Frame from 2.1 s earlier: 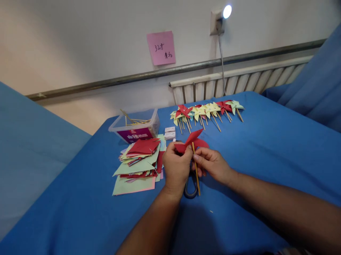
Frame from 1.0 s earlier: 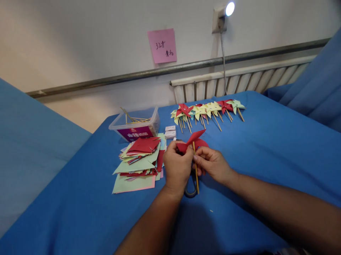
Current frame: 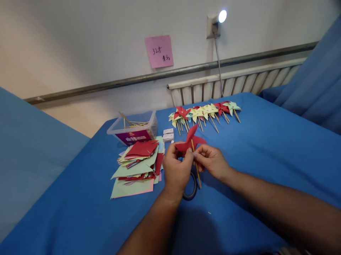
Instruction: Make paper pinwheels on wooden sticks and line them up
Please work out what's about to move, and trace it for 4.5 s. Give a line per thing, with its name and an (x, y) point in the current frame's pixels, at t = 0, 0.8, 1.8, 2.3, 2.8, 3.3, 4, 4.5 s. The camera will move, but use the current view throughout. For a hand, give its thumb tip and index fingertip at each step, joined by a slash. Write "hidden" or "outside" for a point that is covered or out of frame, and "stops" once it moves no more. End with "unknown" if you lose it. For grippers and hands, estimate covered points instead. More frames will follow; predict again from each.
red paper pinwheel on a wooden stick: (191, 143) (192, 144) (190, 150) (190, 150) (193, 151) (195, 152) (197, 154) (196, 154)
left hand: (190, 150)/(187, 147) (186, 144)/(181, 140) (190, 146)/(188, 150) (191, 147)/(188, 151) (194, 150)/(192, 148) (194, 151)/(193, 148) (197, 153)/(195, 152) (197, 151)/(195, 151)
right hand: (190, 153)/(196, 159) (193, 151)/(194, 158) (188, 157)/(188, 164) (188, 158)/(187, 163) (198, 145)/(197, 145) (203, 140)/(198, 144) (203, 141)/(200, 143) (201, 144)/(201, 144)

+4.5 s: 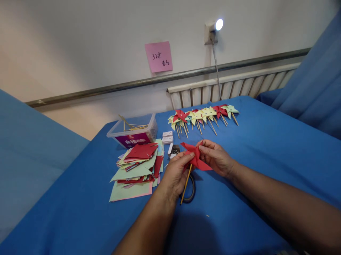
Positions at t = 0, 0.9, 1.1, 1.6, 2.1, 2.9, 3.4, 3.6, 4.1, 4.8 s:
right hand: (199, 147)/(199, 147) (197, 149)/(199, 149) (200, 144)/(199, 146) (202, 141)/(202, 147) (206, 136)/(201, 143) (203, 139)/(201, 146) (206, 137)/(200, 143) (198, 151)/(195, 148) stops

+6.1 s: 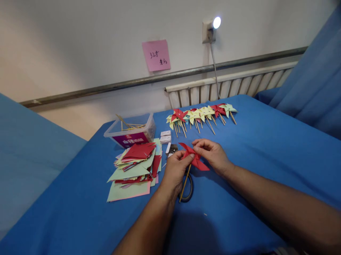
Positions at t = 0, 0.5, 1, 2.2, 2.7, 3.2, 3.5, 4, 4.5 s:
red paper pinwheel on a wooden stick: (193, 156) (185, 152) (186, 153) (186, 152) (188, 153) (188, 153) (188, 153) (187, 153) (185, 153)
left hand: (196, 154)/(192, 155) (186, 150)/(182, 152) (186, 151)/(184, 150) (186, 151)/(185, 150) (188, 151)/(186, 148) (190, 152)/(189, 149) (189, 152)/(188, 148) (187, 151)/(185, 145) (186, 150)/(185, 147)
right hand: (195, 147)/(196, 148) (186, 164)/(191, 151) (189, 158)/(190, 150) (190, 158)/(190, 147) (191, 157)/(191, 148) (190, 157)/(192, 149) (189, 159)/(191, 149) (191, 157)/(193, 147) (193, 150)/(195, 149)

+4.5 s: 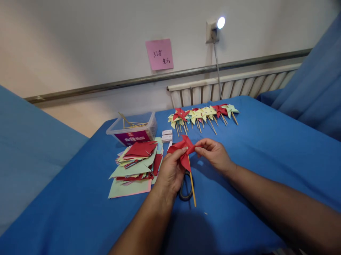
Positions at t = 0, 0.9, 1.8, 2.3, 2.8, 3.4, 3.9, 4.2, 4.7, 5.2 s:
red paper pinwheel on a wooden stick: (186, 152) (191, 153) (193, 154) (195, 149) (195, 149) (197, 145) (195, 147) (198, 145) (200, 142) (200, 142)
left hand: (187, 148)/(186, 146) (193, 151)/(192, 146) (198, 153)/(196, 148) (191, 149)/(193, 150) (193, 149)/(192, 151) (199, 154)/(194, 152) (201, 157)/(194, 154) (203, 159)/(195, 155) (206, 161)/(200, 159) (206, 161)/(201, 159)
right hand: (194, 149)/(196, 148) (190, 160)/(192, 144) (194, 153)/(193, 145) (197, 147)/(197, 141) (197, 148)/(197, 141) (198, 145)/(199, 140) (195, 148)/(198, 141) (198, 144)/(201, 138) (201, 140)/(204, 136) (201, 140)/(204, 135)

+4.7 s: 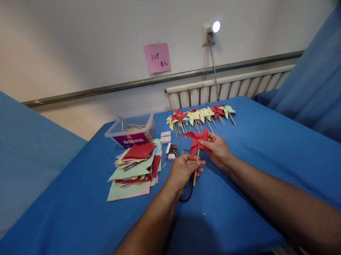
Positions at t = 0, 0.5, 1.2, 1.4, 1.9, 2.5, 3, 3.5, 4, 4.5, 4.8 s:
red paper pinwheel on a wooden stick: (198, 143) (198, 143) (198, 143) (196, 142) (177, 137) (175, 144) (175, 145) (175, 146) (176, 146) stops
left hand: (204, 162)/(198, 160) (205, 163)/(199, 160) (204, 159)/(199, 160) (202, 158)/(198, 158) (189, 150)/(189, 151) (178, 145)/(175, 146) (178, 146)/(175, 146) (178, 146)/(175, 148) (164, 141)/(164, 145) (163, 141)/(164, 146) (168, 141)/(170, 147)
right hand: (198, 141)/(202, 137) (199, 141)/(202, 137) (198, 142)/(202, 138) (201, 137)/(202, 136) (187, 161)/(190, 161) (184, 168)/(190, 167) (184, 170)/(190, 170) (184, 171)/(189, 170) (186, 167)/(191, 167) stops

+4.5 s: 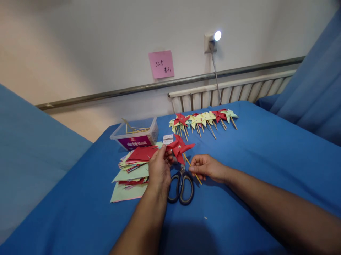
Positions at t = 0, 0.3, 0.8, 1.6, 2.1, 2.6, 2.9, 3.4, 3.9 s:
red paper pinwheel on a wooden stick: (180, 149) (180, 147) (177, 148) (168, 145) (193, 123) stops
left hand: (166, 144)/(167, 149) (171, 144)/(173, 149) (180, 148)/(177, 150) (169, 145)/(166, 147) (170, 146)/(169, 145) (179, 151)/(177, 150) (181, 153)/(179, 151) (186, 155)/(184, 153) (185, 154)/(184, 154)
right hand: (188, 170)/(193, 170) (188, 168)/(193, 169) (186, 171)/(191, 171) (183, 176)/(189, 174) (194, 147)/(197, 152) (195, 135)/(196, 139) (194, 137)/(196, 139) (195, 138)/(196, 139) (188, 159)/(188, 159)

